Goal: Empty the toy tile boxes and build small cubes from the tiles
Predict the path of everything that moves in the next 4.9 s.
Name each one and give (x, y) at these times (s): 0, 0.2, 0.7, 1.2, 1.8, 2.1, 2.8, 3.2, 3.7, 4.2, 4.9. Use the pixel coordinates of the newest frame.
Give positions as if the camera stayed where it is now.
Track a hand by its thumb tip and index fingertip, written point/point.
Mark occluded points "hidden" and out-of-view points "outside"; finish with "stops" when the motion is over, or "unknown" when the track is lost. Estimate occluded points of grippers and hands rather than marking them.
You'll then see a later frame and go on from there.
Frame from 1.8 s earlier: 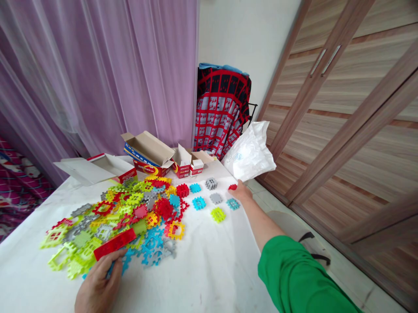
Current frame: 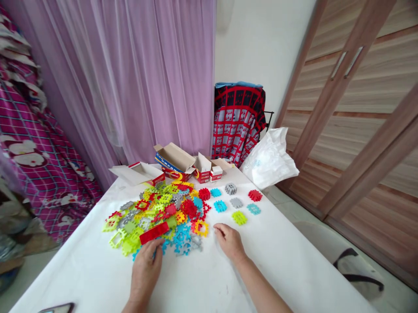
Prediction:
red lattice toy tile: (189, 209) (189, 209) (189, 209) (189, 209) (189, 209) (189, 209) (190, 208) (191, 209) (196, 221) stops
left hand: (161, 246)/(164, 243) (160, 247)/(164, 244) (157, 248)/(162, 244) (158, 249)/(163, 245) (159, 265)/(166, 255) (161, 265)/(169, 259) (175, 243)/(180, 236) (172, 238)/(175, 232) stops
right hand: (218, 230)/(212, 228) (217, 231)/(211, 229) (218, 233)/(212, 232) (218, 234)/(212, 232) (220, 230)/(214, 228) (223, 232)/(216, 230) (196, 214)/(196, 207) (192, 216)/(194, 205) (204, 220)/(192, 217) (194, 227)/(196, 215) (204, 226)/(201, 217)

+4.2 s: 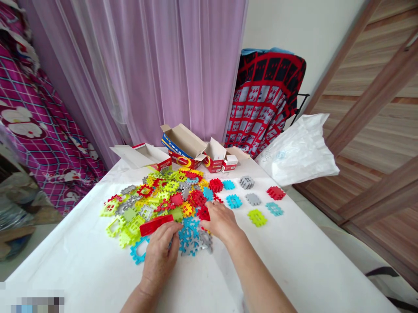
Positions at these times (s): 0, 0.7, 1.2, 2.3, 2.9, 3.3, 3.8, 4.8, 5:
red lattice toy tile: (204, 213) (207, 216) (207, 215) (218, 178) (216, 182) stops
right hand: (202, 222)/(206, 208) (214, 222)/(211, 211) (206, 222)/(212, 211) (217, 181)/(223, 178) (217, 185)/(224, 180) (217, 186)/(224, 180) (216, 186)/(224, 181) (230, 184)/(229, 180) (229, 185)/(228, 181)

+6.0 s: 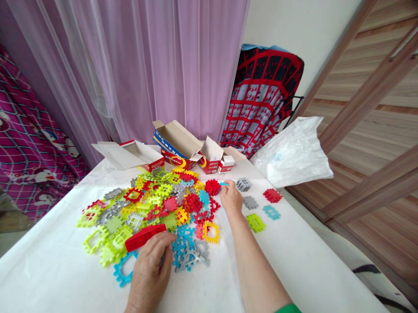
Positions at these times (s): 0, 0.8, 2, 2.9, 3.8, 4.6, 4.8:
right hand: (225, 187)/(225, 183) (206, 192)/(205, 187) (185, 215)/(189, 198) (193, 217)/(185, 201) (195, 210)/(192, 194) (195, 216)/(194, 201) (195, 215)/(194, 201)

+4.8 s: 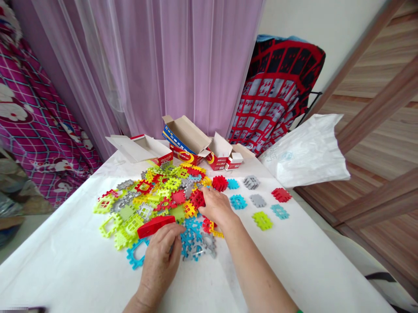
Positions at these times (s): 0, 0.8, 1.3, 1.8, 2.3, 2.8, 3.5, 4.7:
red lattice toy tile: (199, 198) (224, 175) (220, 179) stops
right hand: (202, 208)/(202, 196) (225, 180)/(230, 174) (222, 184)/(228, 176) (222, 184)/(227, 176) (221, 184)/(227, 177) (220, 185)/(227, 178) (221, 186)/(226, 179) (219, 185)/(222, 178)

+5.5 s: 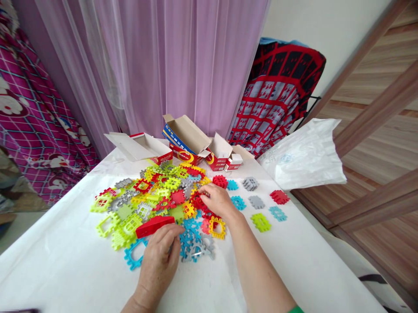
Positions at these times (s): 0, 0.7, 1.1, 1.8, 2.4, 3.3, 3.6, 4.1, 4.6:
red lattice toy tile: (198, 200) (193, 202) (193, 203) (194, 201) (193, 201) (220, 180) stops
right hand: (203, 195)/(198, 193) (197, 212)/(194, 197) (196, 211)/(195, 199) (197, 208)/(202, 199) (194, 210)/(198, 201) (221, 182)/(223, 177) (223, 180)/(229, 176) (222, 182)/(226, 180) (221, 183)/(226, 180)

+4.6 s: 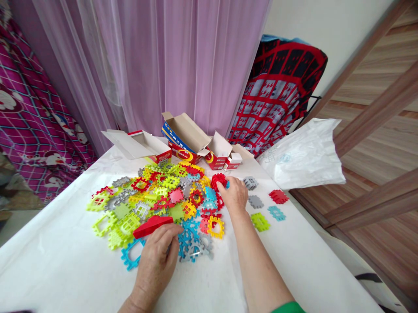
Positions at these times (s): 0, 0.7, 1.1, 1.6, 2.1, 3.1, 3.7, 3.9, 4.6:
left hand: (176, 236)/(183, 230) (175, 236)/(182, 231) (176, 236)/(183, 231) (176, 237)/(183, 231) (177, 237)/(183, 231) (179, 240)/(184, 236) (176, 243)/(180, 234) (186, 219)/(184, 210) (203, 157)/(212, 167)
right hand: (220, 182)/(225, 180) (220, 183)/(224, 181) (220, 182)/(224, 181) (220, 183)/(225, 181) (215, 181)/(214, 182) (226, 229)/(222, 232) (233, 228)/(227, 231) (237, 222)/(230, 225) (234, 216)/(228, 222)

